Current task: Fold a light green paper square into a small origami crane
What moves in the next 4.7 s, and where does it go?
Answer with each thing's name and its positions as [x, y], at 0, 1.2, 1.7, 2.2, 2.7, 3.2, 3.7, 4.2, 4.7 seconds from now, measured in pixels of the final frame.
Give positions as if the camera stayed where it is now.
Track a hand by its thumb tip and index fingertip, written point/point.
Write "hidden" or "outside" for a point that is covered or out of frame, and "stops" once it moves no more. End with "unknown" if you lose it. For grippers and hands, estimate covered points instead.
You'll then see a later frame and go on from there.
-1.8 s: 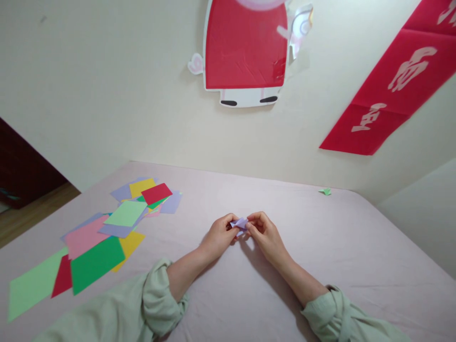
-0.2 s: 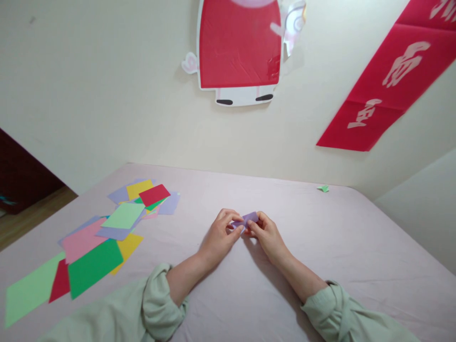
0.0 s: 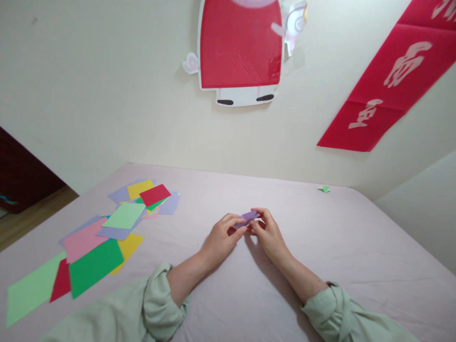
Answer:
purple folded origami paper: [247, 219] [240, 224] [235, 220] [237, 223] [237, 223] [239, 225] [240, 225] [245, 218] [243, 222]
left hand: [245, 227]/[249, 224] [241, 222]/[239, 214] [242, 221]/[242, 219] [243, 223]/[241, 223] [242, 226]/[239, 230] [242, 228]/[240, 229] [241, 220]/[237, 224] [231, 227]/[239, 219] [238, 227]/[236, 228]
right hand: [250, 220]/[252, 213] [246, 224]/[252, 229] [250, 226]/[245, 221] [250, 227]/[244, 224] [250, 229]/[245, 228] [249, 229]/[246, 219] [247, 230]/[248, 229] [252, 225]/[255, 225] [245, 227]/[249, 229]

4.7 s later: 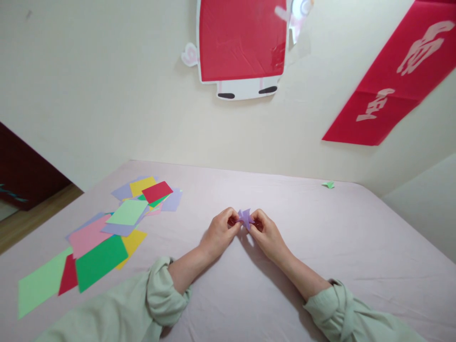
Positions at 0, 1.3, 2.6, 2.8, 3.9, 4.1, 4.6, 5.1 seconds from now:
right hand: [247, 224]/[251, 226] [247, 223]/[249, 229] [250, 228]/[242, 213] [250, 228]/[245, 218] [250, 226]/[246, 222] [249, 224]/[249, 219] [249, 223]/[251, 223] [249, 222]/[251, 218]

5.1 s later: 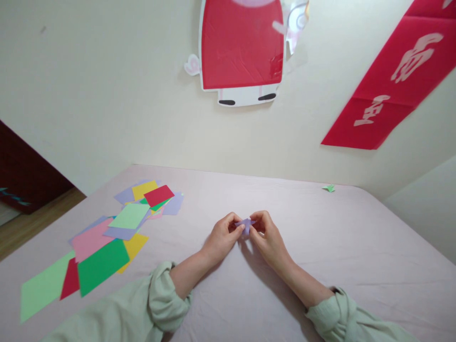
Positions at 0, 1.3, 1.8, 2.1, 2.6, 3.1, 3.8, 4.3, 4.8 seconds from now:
left hand: [245, 226]/[243, 229] [243, 224]/[242, 226] [243, 226]/[241, 227] [243, 225]/[245, 227] [243, 224]/[247, 227] [241, 225]/[243, 228] [242, 224]/[246, 220] [240, 225]/[242, 224] [240, 228]/[243, 226]
right hand: [250, 226]/[252, 222] [249, 227]/[249, 230] [248, 226]/[249, 227] [248, 227]/[248, 228] [249, 226]/[249, 221] [250, 231]/[248, 231] stops

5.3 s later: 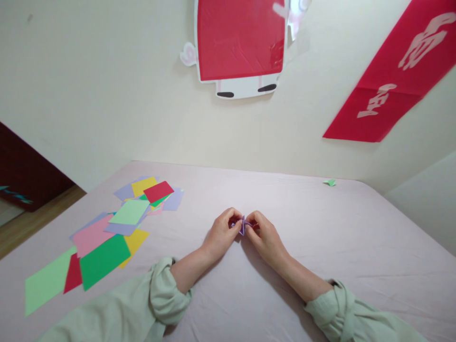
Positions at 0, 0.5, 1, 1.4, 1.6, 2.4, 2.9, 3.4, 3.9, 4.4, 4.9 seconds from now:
left hand: [241, 223]/[243, 223] [243, 223]/[243, 224] [241, 222]/[244, 225] [239, 218]/[241, 221] [239, 217]/[240, 220] [239, 217]/[242, 219] [241, 218]/[241, 221] [242, 221]/[243, 223] [240, 216]/[239, 219] [238, 213]/[236, 216] [245, 223]/[244, 221]
right hand: [247, 225]/[246, 227] [248, 224]/[246, 225] [249, 225]/[245, 226] [252, 230]/[243, 224] [250, 230]/[243, 226] [248, 223]/[247, 222] [249, 222]/[248, 224] [247, 223]/[247, 226] [252, 218]/[247, 221] [253, 217]/[246, 219] [248, 223]/[247, 224]

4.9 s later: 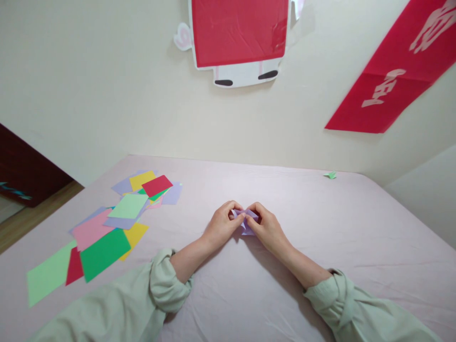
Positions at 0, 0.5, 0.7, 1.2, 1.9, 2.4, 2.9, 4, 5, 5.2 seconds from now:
purple folded origami paper: [246, 222] [243, 223] [242, 223] [242, 222] [242, 223] [242, 222] [242, 225] [244, 210] stops

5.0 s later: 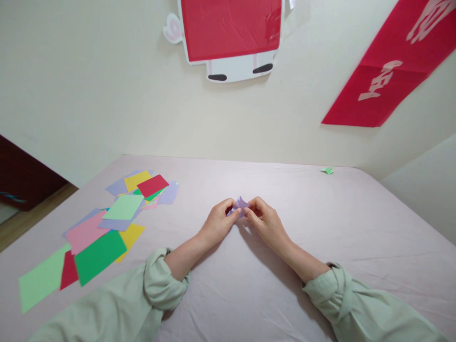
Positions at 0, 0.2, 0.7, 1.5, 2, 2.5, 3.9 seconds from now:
left hand: [243, 210]/[242, 215] [242, 209]/[240, 210] [241, 205]/[234, 209] [240, 205]/[234, 208] [243, 207]/[242, 203] [242, 204]/[240, 211] [240, 209]/[237, 196]
right hand: [246, 209]/[248, 214] [246, 208]/[248, 214] [245, 207]/[249, 213] [245, 207]/[249, 213] [244, 208]/[249, 216] [241, 212]/[247, 218] [254, 201]/[250, 213]

